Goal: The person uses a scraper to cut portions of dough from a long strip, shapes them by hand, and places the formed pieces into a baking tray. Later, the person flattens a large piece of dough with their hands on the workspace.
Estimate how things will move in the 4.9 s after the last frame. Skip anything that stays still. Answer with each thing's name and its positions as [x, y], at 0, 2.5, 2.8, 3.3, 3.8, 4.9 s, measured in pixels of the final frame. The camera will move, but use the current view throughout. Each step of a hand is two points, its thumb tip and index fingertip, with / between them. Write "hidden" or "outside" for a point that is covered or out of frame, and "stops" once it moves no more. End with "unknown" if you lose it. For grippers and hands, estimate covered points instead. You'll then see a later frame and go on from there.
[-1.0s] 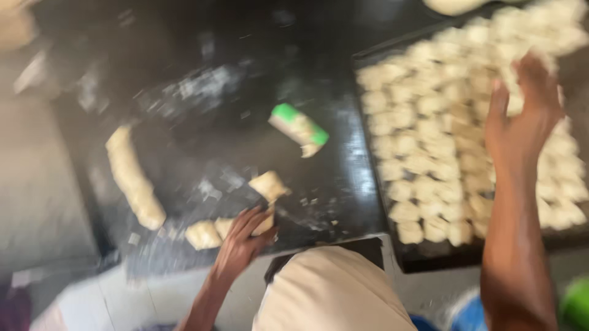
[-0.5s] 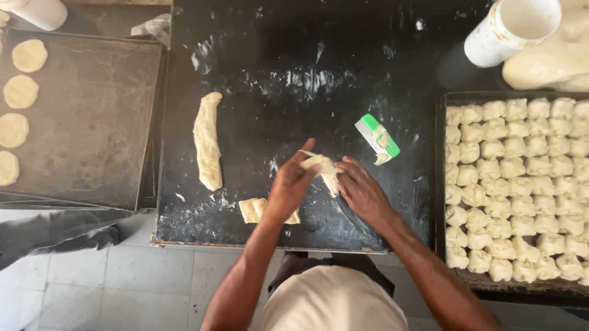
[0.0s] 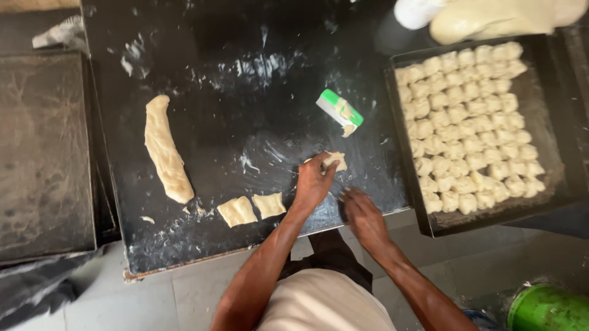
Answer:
square dough piece: [269, 205] [269, 205] [257, 221] [255, 201] [271, 198] [310, 195]
left hand: [338, 163]/[334, 154] [289, 169]/[290, 157] [263, 225]/[268, 215] [248, 202]/[249, 186] [274, 204]/[272, 189] [303, 199]/[315, 184]

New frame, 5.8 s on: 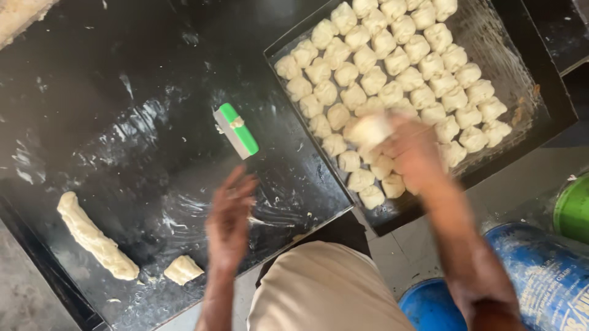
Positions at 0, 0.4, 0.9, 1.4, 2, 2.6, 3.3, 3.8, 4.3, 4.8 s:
long dough strip: [95, 238] [95, 238] [95, 238] [95, 238] [95, 238] [95, 238] [95, 238] [95, 238] [95, 238] [104, 258]
square dough piece: [183, 269] [183, 269] [149, 263] [209, 239] [216, 284] [232, 274] [297, 197] [500, 48] hidden hidden
left hand: [243, 205]/[243, 196] [168, 274]/[155, 261] [152, 271]/[152, 253] [210, 252]/[218, 234] [215, 280]/[226, 256] [225, 256]/[225, 242] [292, 204]/[306, 191] [223, 202]/[229, 187] [157, 303]/[157, 291] outside
right hand: [397, 125]/[386, 115] [483, 30]/[508, 13] [265, 225]/[261, 217] [277, 247]/[262, 242] [223, 304]/[205, 300] [249, 298]/[237, 293] [298, 213]/[293, 199] [512, 61]/[531, 43] unknown

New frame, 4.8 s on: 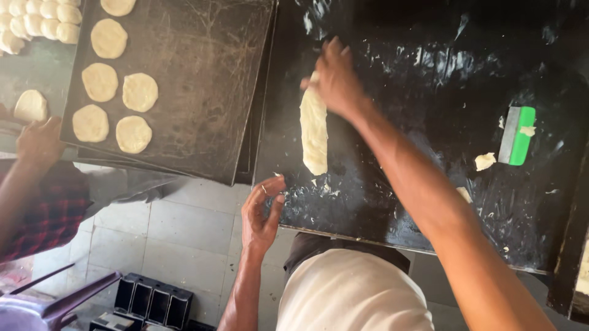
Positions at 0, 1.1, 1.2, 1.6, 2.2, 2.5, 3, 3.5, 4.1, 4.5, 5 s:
green-handled dough scraper: [517, 135] [454, 160] [415, 177] [421, 175] [499, 186] [554, 184] [588, 120] [582, 129] stops
long dough strip: [314, 127] [460, 201] [465, 205] [470, 204] hidden hidden hidden hidden hidden hidden hidden
small dough piece: hidden hidden hidden hidden [419, 193] [387, 174] [447, 182] [453, 177] [481, 201] [520, 195] outside
left hand: [286, 195]/[281, 176] [391, 201]/[378, 187] [385, 203]/[373, 190] [371, 201]/[368, 191] [401, 194]/[419, 186] [401, 186]/[377, 166] [456, 191]/[443, 181] [444, 185]/[427, 171] [464, 207]/[486, 195] [509, 197]/[518, 192] outside
right hand: [302, 86]/[321, 69] [453, 144]/[467, 126] [414, 166]/[425, 151] [411, 179]/[426, 163] [489, 185]/[510, 173] [541, 187]/[567, 174] [577, 149]/[576, 134] [491, 190]/[483, 179] [485, 214]/[505, 197] [519, 223]/[536, 205] outside

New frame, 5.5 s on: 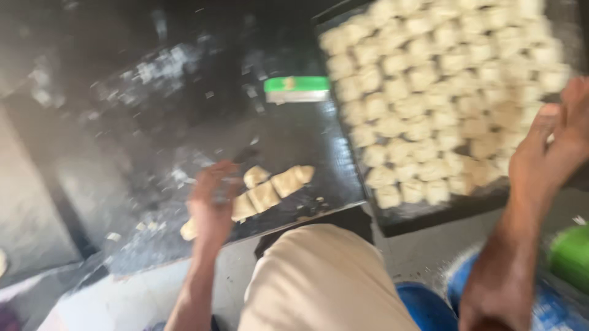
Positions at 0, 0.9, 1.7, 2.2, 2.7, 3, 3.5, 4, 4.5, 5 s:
square dough piece: [242, 207] [234, 219] [240, 219] [287, 186] [498, 156] hidden hidden hidden hidden hidden
square dough piece: [263, 196] [263, 196] [263, 196] [263, 196] [263, 196] [263, 196] [245, 208] [214, 227] [221, 236] [253, 211]
left hand: [236, 185]/[237, 169] [227, 236]/[234, 212] [230, 229]/[231, 214] [283, 189]/[287, 171] [332, 175]/[344, 148] [257, 182]/[259, 174] [253, 202]/[256, 190] [220, 235]/[221, 213] [223, 251]/[227, 236] [258, 208]/[257, 189]

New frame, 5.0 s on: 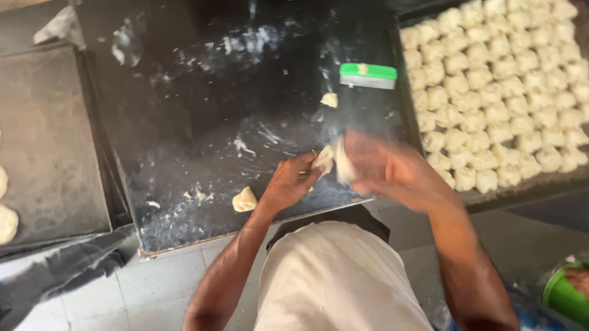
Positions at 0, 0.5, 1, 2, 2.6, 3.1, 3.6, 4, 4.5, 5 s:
square dough piece: [333, 161] [457, 147] outside hidden hidden hidden hidden hidden hidden hidden
square dough piece: [344, 162] [344, 162] [344, 162] [161, 192] [275, 148] [278, 181] [311, 176] [378, 158] outside hidden
triangular dough piece: [244, 200] [244, 200] [244, 200] [217, 198] [273, 130] stops
left hand: [326, 168]/[324, 152] [390, 173]/[406, 163] [309, 167]/[314, 153] [177, 186]/[179, 172] [285, 148]/[284, 141] [288, 172]/[303, 161] [317, 177]/[321, 162] [360, 161]/[368, 155] [386, 132]/[400, 121] [268, 132]/[259, 105]
right hand: [358, 194]/[347, 155] [414, 168]/[414, 154] outside [223, 205]/[212, 200] [295, 201]/[286, 184] [304, 189]/[293, 172] [326, 189]/[322, 184] [367, 181]/[370, 159] outside [475, 108]/[486, 83]

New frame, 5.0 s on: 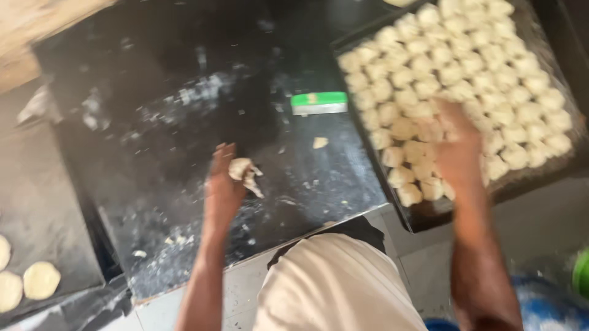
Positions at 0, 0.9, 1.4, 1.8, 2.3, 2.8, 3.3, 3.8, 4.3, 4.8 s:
green-handled dough scraper: [319, 103] [339, 113] [195, 188] [238, 178] [255, 170] [296, 155] [362, 158] stops
triangular dough piece: [242, 170] [196, 202] [185, 200] [220, 199] [232, 184] [203, 177] [174, 230] [166, 237] stops
left hand: [242, 169]/[231, 145] [186, 210]/[181, 202] [161, 209]/[159, 197] [200, 213]/[196, 202] [213, 203]/[206, 189] [169, 195]/[168, 188] [163, 227]/[157, 224] [188, 241]/[165, 241] [184, 265]/[170, 263] [206, 158]/[196, 148]
right hand: [430, 131]/[435, 107] [325, 129]/[339, 111] [185, 203]/[190, 189] [217, 178]/[220, 167] [237, 198]/[240, 158] [280, 188]/[278, 147] [345, 138]/[369, 119] outside outside [255, 197]/[237, 179]

